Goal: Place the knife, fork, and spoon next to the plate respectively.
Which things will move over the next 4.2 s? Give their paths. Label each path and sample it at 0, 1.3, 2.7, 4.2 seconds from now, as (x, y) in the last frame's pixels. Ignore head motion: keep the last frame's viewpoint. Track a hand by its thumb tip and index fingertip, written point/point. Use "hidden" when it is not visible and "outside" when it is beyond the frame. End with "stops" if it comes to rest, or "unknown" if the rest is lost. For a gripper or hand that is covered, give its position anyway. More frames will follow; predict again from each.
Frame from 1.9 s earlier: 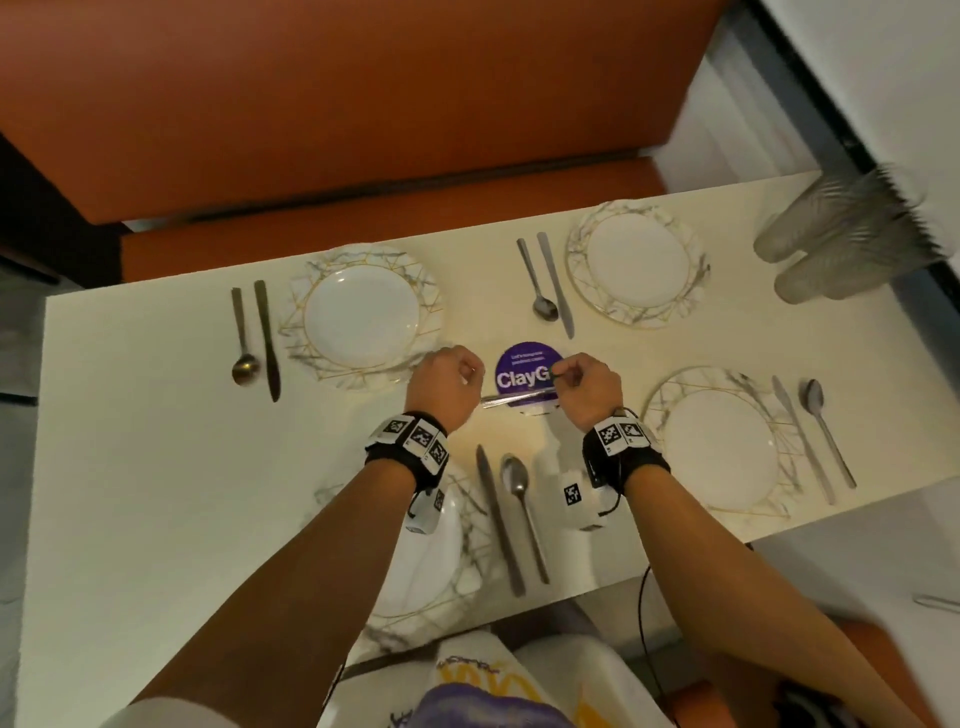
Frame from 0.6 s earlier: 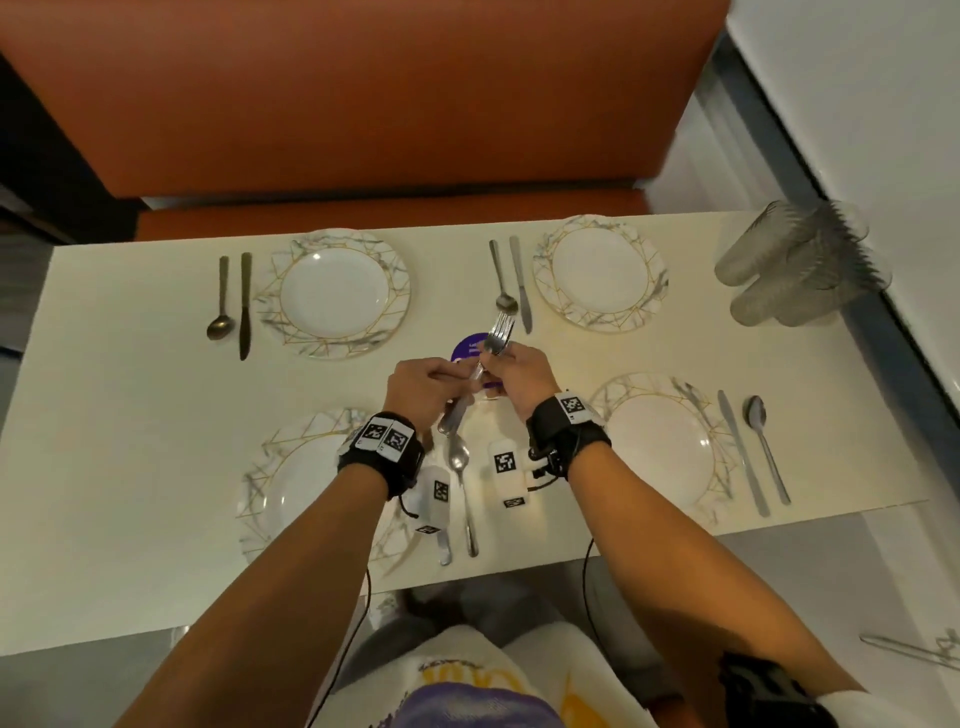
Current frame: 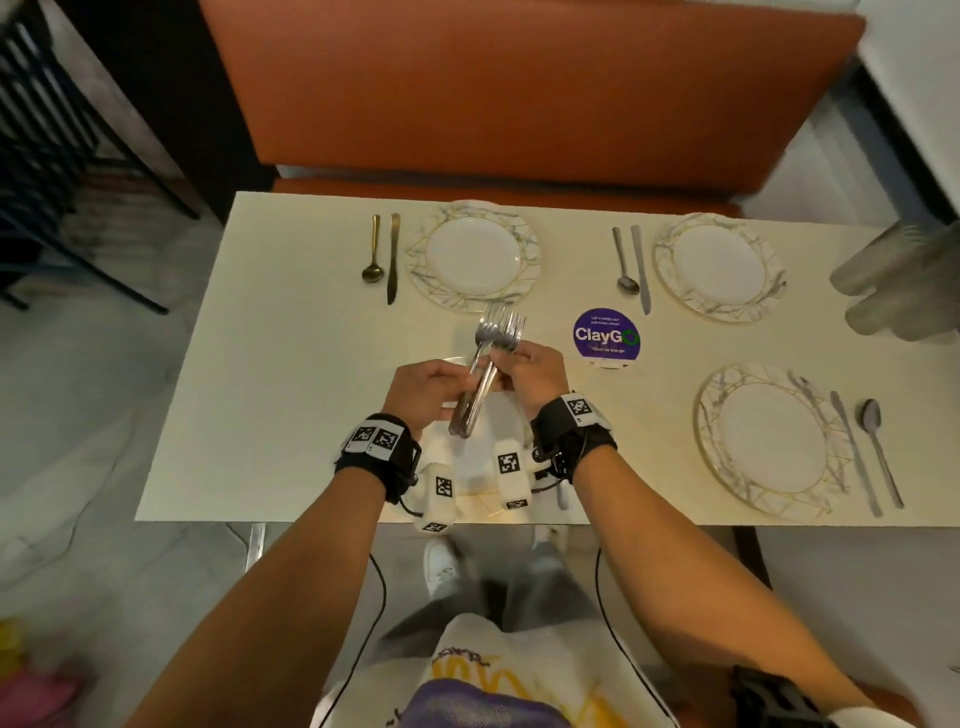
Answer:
bunch of silver forks: (483, 372) (460, 410) (763, 392) (772, 375)
silver fork: hidden hidden (677, 412) (677, 451)
left hand: (475, 382)/(469, 380) (361, 426)/(358, 441) (694, 403)/(690, 408) (747, 405)/(737, 402)
right hand: (494, 356)/(492, 353) (467, 389)/(463, 380) (747, 371)/(740, 368) (741, 370)/(737, 359)

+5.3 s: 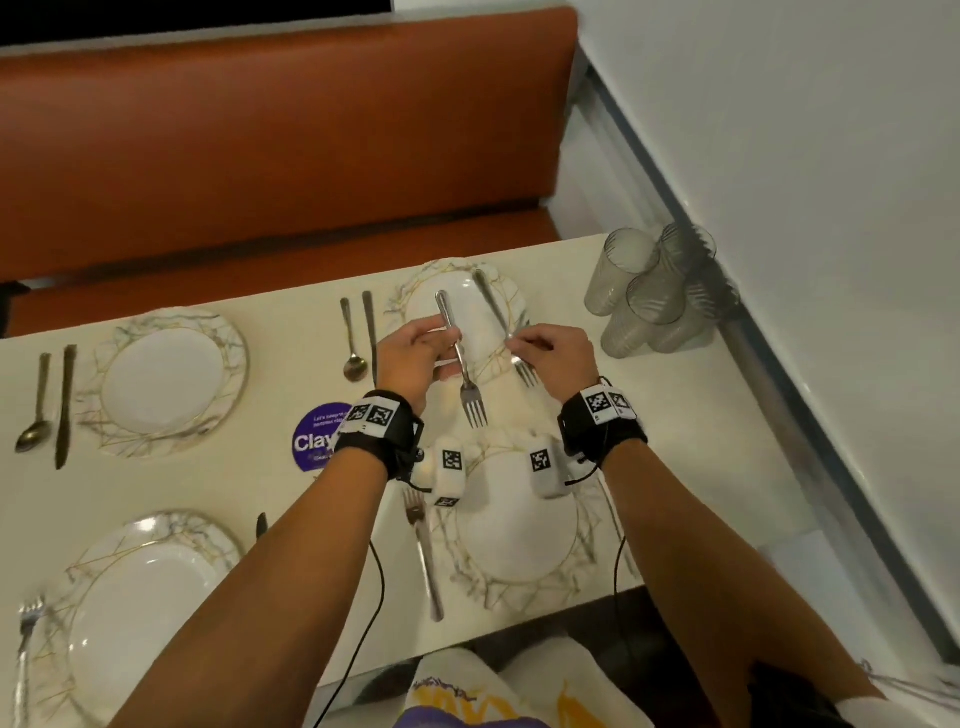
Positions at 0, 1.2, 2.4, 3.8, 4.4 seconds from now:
silver fork: (504, 327) (535, 303) stops
silver fork: (461, 360) (473, 354) (279, 365) (260, 352) (260, 352)
left hand: (455, 338)/(449, 324) (471, 334)/(464, 326) (235, 403)/(253, 401) (221, 452)/(234, 449) (430, 358)/(444, 358)
right hand: (512, 344)/(514, 341) (543, 319)/(539, 322) (290, 381)/(289, 382) (279, 368)/(270, 374) (480, 339)/(473, 338)

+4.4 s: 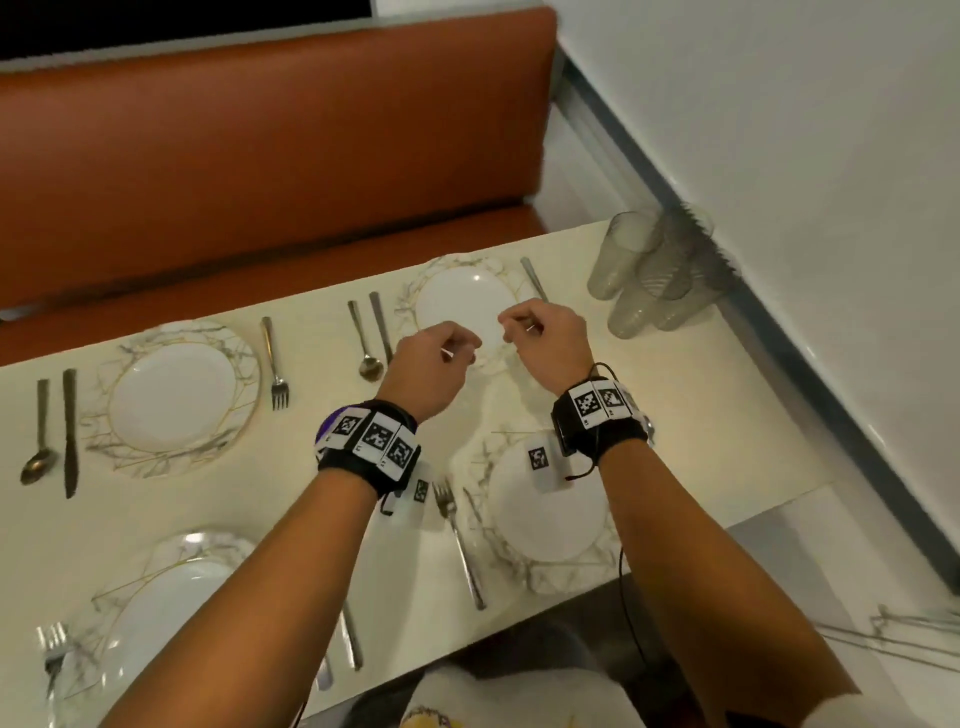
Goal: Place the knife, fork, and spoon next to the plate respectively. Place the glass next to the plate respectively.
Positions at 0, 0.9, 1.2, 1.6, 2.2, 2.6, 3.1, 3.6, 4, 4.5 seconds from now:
ribbed drinking glass: (643, 299) (646, 298) (653, 299) (569, 319) (204, 441) (131, 484) (128, 479) (67, 483) (58, 486) (33, 498)
ribbed drinking glass: (694, 291) (674, 288) (684, 288) (615, 306) (292, 405) (235, 450) (235, 455) (253, 472) stops
left hand: (465, 344)/(478, 344) (661, 308)/(687, 256) (670, 310)/(686, 251) (613, 328)/(579, 267) (213, 453)/(149, 407) (134, 496)/(44, 469) (128, 484)/(33, 489) (66, 486)/outside (52, 496)/outside (27, 500)/outside
right hand: (511, 323)/(503, 322) (702, 300)/(726, 237) (715, 295)/(740, 233) (642, 312)/(642, 259) (271, 457)/(260, 370) (201, 505)/(181, 426) (140, 490)/(185, 431) (177, 510)/(202, 454) (179, 517)/(205, 460) (159, 508)/(209, 442)

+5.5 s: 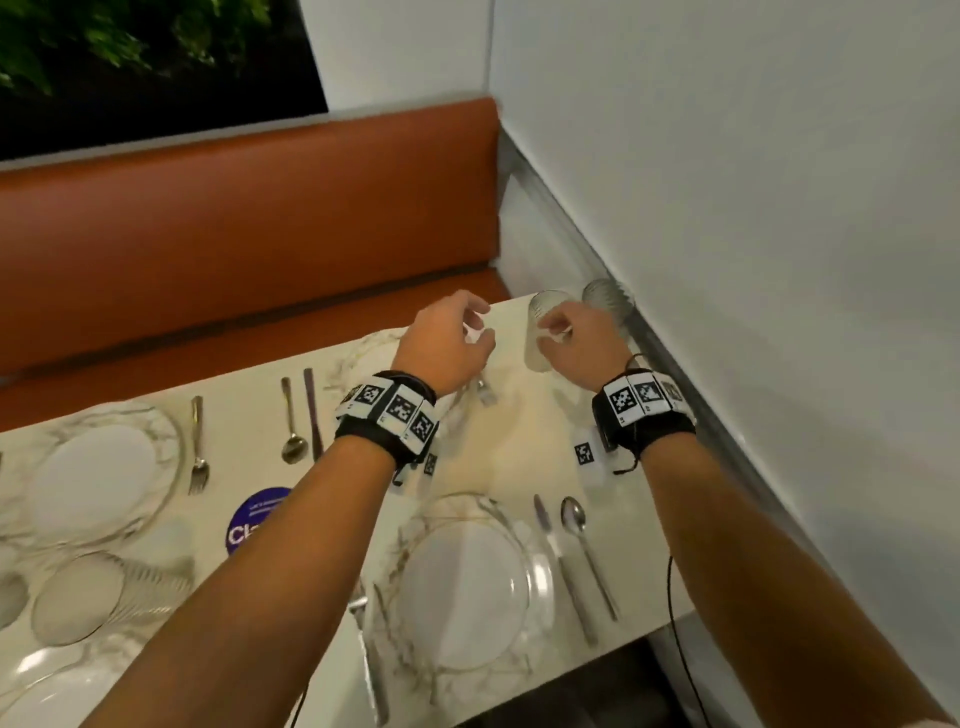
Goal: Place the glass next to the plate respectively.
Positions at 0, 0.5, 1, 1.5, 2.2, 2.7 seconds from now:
ribbed drinking glass: (546, 326) (549, 329) (538, 334) (447, 384) (363, 460) (349, 455)
ribbed drinking glass: (605, 303) (582, 326) (573, 334) (511, 379) (507, 434) (516, 438)
left hand: (492, 329)/(489, 311) (578, 340)/(547, 273) (566, 338)/(534, 291) (479, 385)/(426, 348) (386, 483)/(326, 440) (368, 482)/(310, 437)
right hand: (539, 344)/(542, 330) (590, 326)/(589, 260) (588, 330)/(584, 289) (511, 393)/(515, 341) (488, 484)/(491, 419) (506, 487)/(503, 427)

